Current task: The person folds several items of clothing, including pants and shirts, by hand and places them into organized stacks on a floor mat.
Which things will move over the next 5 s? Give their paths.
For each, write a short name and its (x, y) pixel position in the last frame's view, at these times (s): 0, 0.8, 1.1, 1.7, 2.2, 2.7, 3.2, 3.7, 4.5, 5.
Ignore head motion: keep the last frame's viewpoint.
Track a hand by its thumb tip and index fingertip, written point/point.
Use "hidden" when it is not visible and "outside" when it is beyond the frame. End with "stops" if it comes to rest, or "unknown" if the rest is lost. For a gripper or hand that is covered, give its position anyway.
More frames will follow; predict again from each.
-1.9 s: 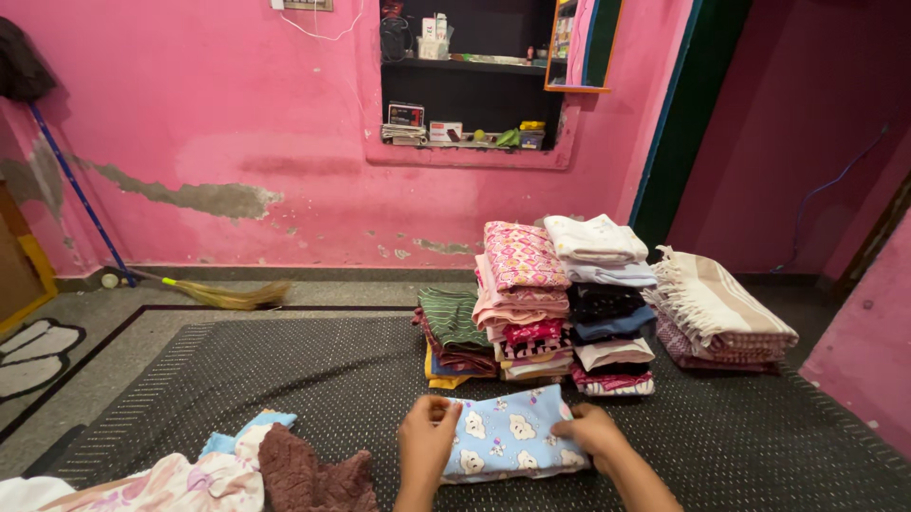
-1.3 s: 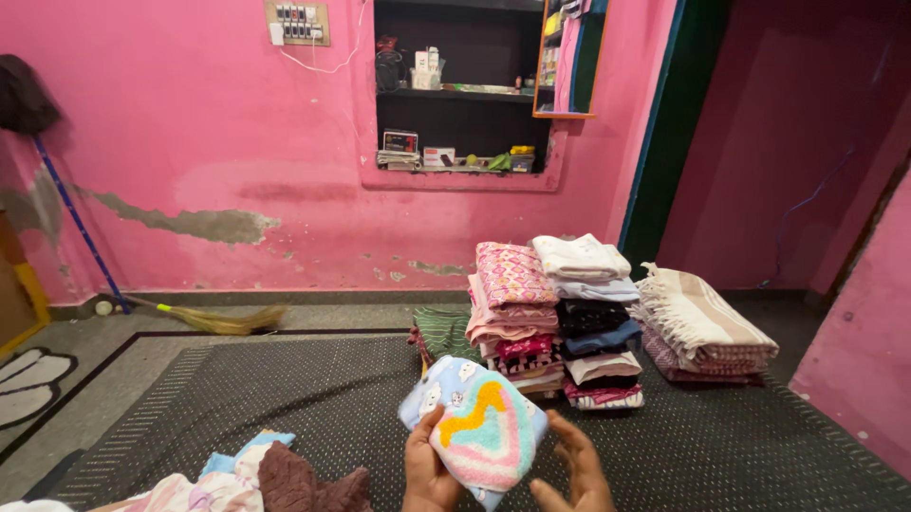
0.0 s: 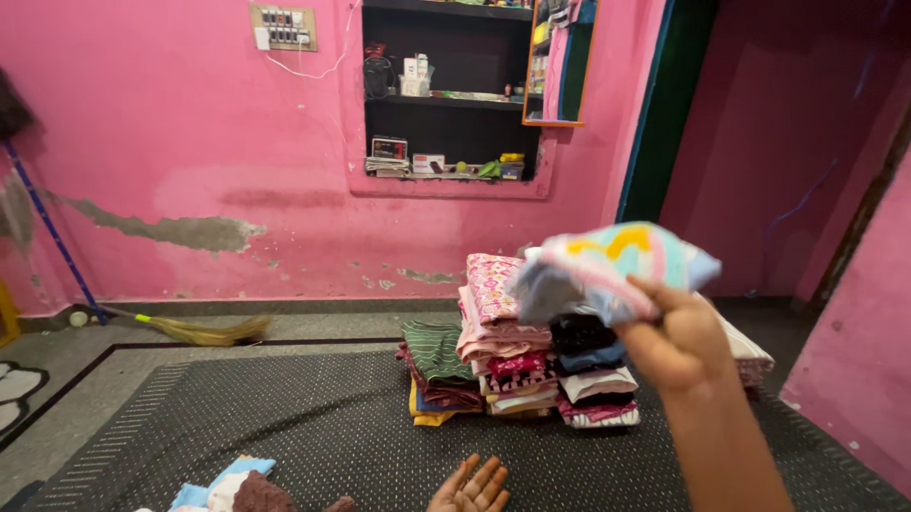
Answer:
light blue garment with bear print and rainbow heart: (612, 267) (596, 173) (505, 280) (502, 227) (500, 277) (507, 273) (507, 273) (510, 281) (511, 281) (516, 289)
left hand: (460, 464)/(476, 459) (460, 465)/(474, 458) (460, 460)/(476, 453) (462, 459)/(476, 456) (461, 456)/(475, 451) (462, 461)/(475, 456) (486, 363)/(483, 355) (521, 293)/(512, 275) (504, 274)/(478, 269) (517, 427)/(481, 406)
right hand: (642, 275)/(621, 261) (620, 186)/(611, 168) (516, 291)/(508, 285) (536, 193)/(523, 187) (518, 289)/(510, 282) (483, 279)/(478, 286) (557, 276)/(552, 269) (583, 276)/(570, 271) (566, 280)/(567, 269) (535, 447)/(544, 417)

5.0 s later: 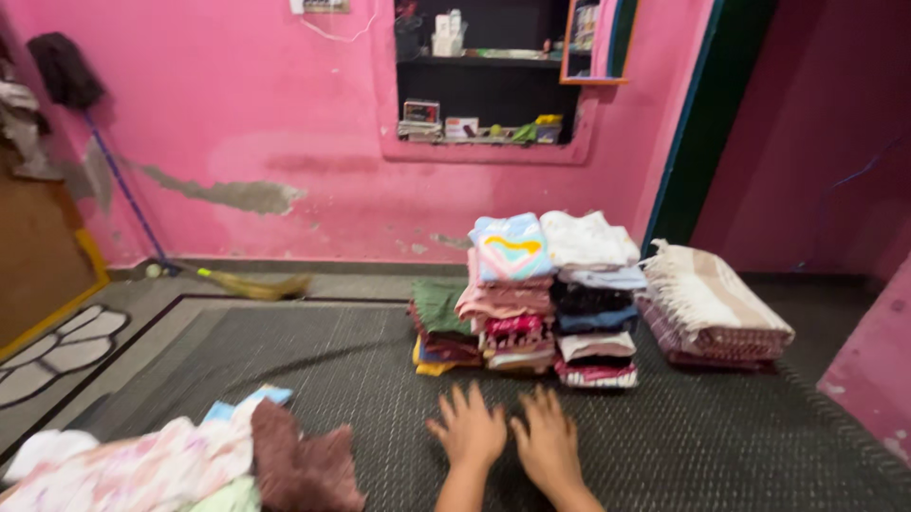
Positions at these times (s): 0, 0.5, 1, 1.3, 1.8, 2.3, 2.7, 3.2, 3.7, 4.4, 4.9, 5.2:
white and pink printed pants: (142, 469) (142, 469) outside outside (499, 473) (516, 477) (515, 484) (556, 432) (554, 454) (564, 397) (527, 440) (517, 435)
left hand: (497, 395)/(466, 374) (346, 475)/(330, 464) (153, 468)/(150, 472) (162, 445)/(142, 449) (414, 463)/(415, 450) (434, 450)/(432, 418) (416, 505)/(415, 441) (503, 366)/(515, 333) (564, 301)/(568, 264) (400, 256)/(417, 261) (531, 268)/(519, 269) (550, 259)/(536, 251)
right hand: (512, 415)/(526, 388) (493, 495)/(506, 458) (494, 489)/(508, 454) (496, 490)/(510, 455) (497, 494)/(512, 459) (542, 499)/(554, 468) (538, 458)/(548, 436) (604, 405)/(602, 398) (561, 323)/(556, 241) (740, 243)/(706, 214) (616, 339)/(548, 273) (560, 279)/(566, 253)

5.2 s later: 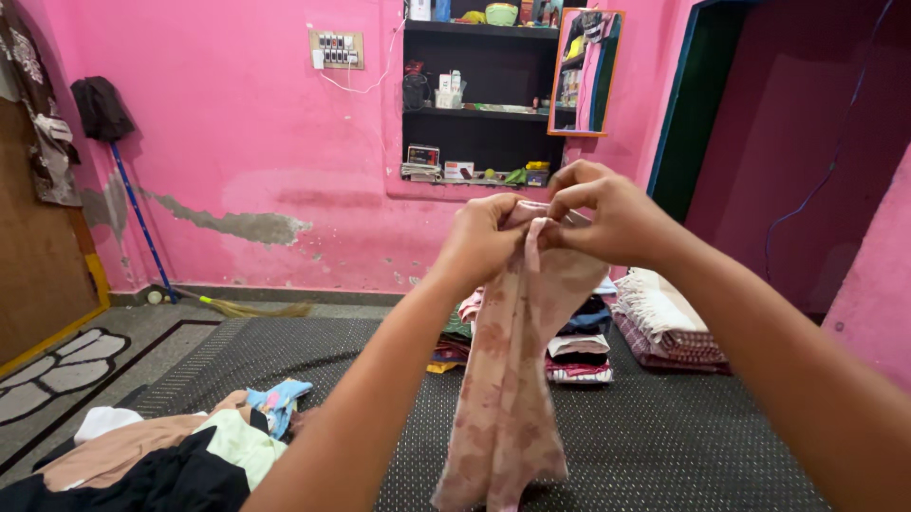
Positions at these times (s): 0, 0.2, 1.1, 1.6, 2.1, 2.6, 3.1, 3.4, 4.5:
white and pink printed pants: (512, 348) (508, 336) (558, 324) (580, 290) (584, 298) (575, 312) (559, 349) (530, 431) (528, 453)
left hand: (536, 224)/(527, 221) (516, 223)/(512, 194) (545, 350)/(513, 320) (539, 406)/(528, 386) (432, 337)/(431, 336) (402, 315)/(405, 306) (384, 342)/(385, 322) (395, 356)/(381, 328) (437, 440)/(389, 408)
right hand: (542, 231)/(545, 216) (532, 217)/(548, 225) (578, 186)/(562, 181) (597, 157)/(578, 150) (719, 192)/(720, 176) (731, 219)/(724, 198) (724, 277)/(715, 262) (678, 390)/(671, 362) (567, 445)/(585, 415)

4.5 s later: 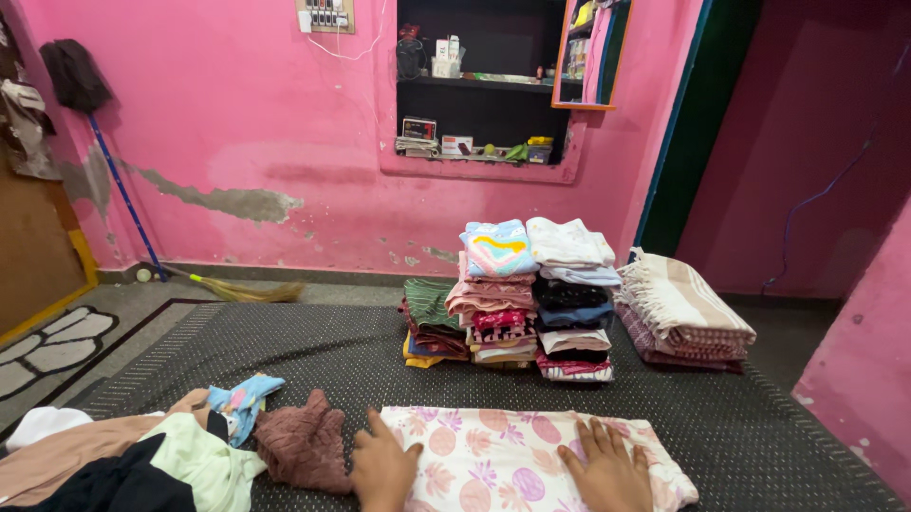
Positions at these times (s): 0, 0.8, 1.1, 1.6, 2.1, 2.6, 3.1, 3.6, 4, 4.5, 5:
white and pink printed pants: (520, 458) (575, 453) (575, 455) (579, 458) (578, 462) (562, 460) (536, 469) (541, 473) (499, 428) (485, 337) (584, 258)
left hand: (420, 444)/(368, 409) (558, 438)/(556, 399) (563, 471)/(545, 427) (565, 451)/(553, 420) (589, 475)/(561, 423) (488, 419)/(478, 409) (474, 418)/(475, 420) (490, 425)/(480, 425) (482, 367)/(492, 375) (449, 316)/(472, 323) (451, 356)/(460, 367)
right hand: (562, 451)/(583, 417) (588, 459)/(582, 422) (585, 462)/(584, 423) (566, 450)/(576, 443) (630, 448)/(667, 447) (618, 430)/(629, 424) (549, 426)/(558, 422) (501, 441)/(515, 424) (493, 381)/(484, 377) (498, 306)/(483, 305) (594, 234)/(581, 230)

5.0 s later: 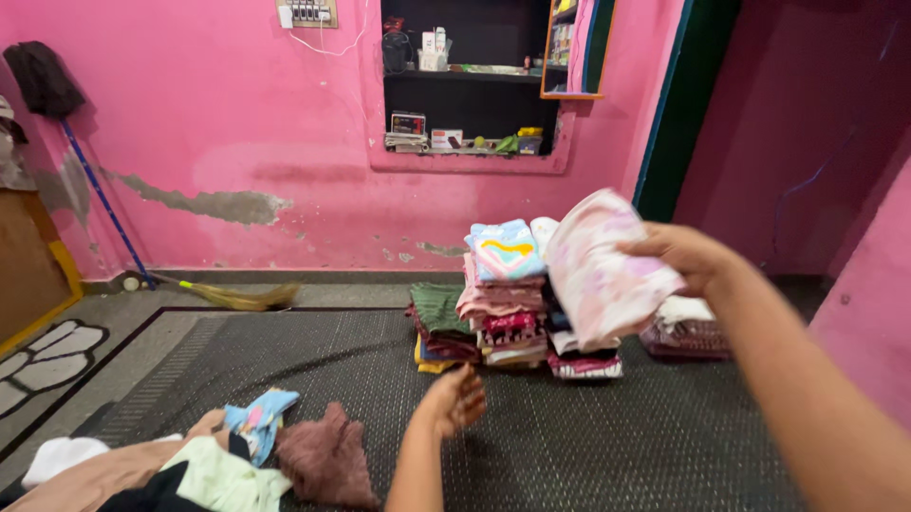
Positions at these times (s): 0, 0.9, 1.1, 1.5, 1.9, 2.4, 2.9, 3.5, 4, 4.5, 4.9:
white and pink printed pants: (606, 267) (573, 242) (575, 243) stops
pale green T-shirt with pink lettering: (228, 478) (228, 478) (228, 478) (228, 478) (228, 478) (218, 472) (407, 340) (506, 388) (516, 403) (512, 391) (556, 366)
left hand: (467, 366)/(476, 376) (447, 388)/(468, 391) (448, 386)/(469, 389) (451, 393)/(468, 392) (427, 431)/(417, 427) (291, 447)/(273, 440) (400, 227)/(403, 216) (472, 293)/(447, 266) (514, 330)/(521, 317) (438, 296)/(455, 273) (412, 304)/(404, 287)
right hand: (618, 244)/(602, 239) (601, 234)/(597, 234) (604, 241)/(621, 228) (521, 416)/(528, 402) (514, 432)/(517, 420) (514, 433)/(519, 425) (510, 439)/(520, 428) (547, 332)/(533, 329) (533, 319)/(528, 296) (612, 353)/(606, 347) (722, 268)/(720, 256)

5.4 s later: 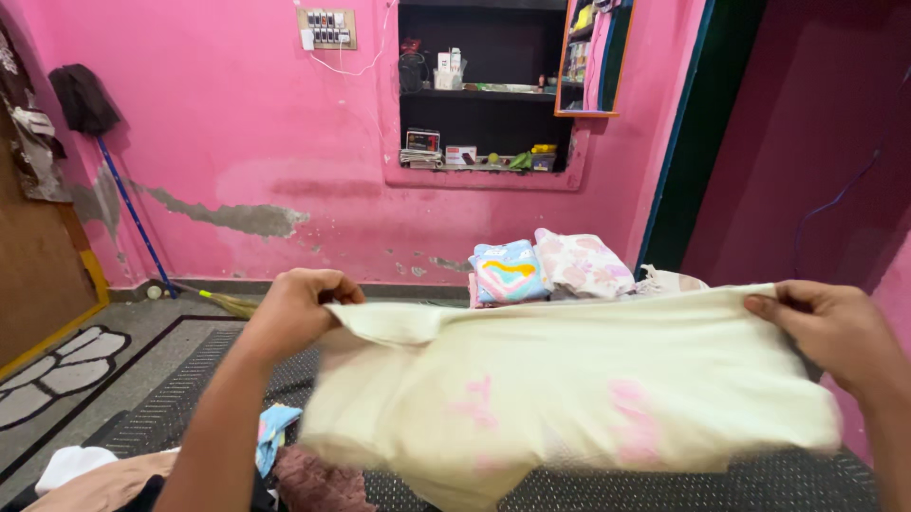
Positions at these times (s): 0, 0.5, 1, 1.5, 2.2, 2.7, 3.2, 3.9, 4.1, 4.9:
pale green T-shirt with pink lettering: (562, 391) (537, 388) (531, 419) (529, 466) (522, 493) (527, 492) (527, 492) (527, 489) (526, 483) outside
left hand: (360, 326)/(364, 303) (367, 270)/(374, 271) (338, 427)/(369, 407) (383, 456)/(393, 459) (421, 501)/(412, 459) (467, 499)/(437, 454) (434, 458)/(429, 450) (437, 418)/(417, 403) (418, 405)/(415, 396) (360, 473)/(374, 473)
right hand: (772, 300)/(762, 298) (737, 279)/(728, 285) (795, 398)/(775, 399) (706, 464)/(696, 457) (633, 508)/(625, 471) (585, 497)/(611, 460) (606, 472)/(626, 445) (616, 464)/(595, 419) (622, 452)/(624, 434) (681, 500)/(681, 494)

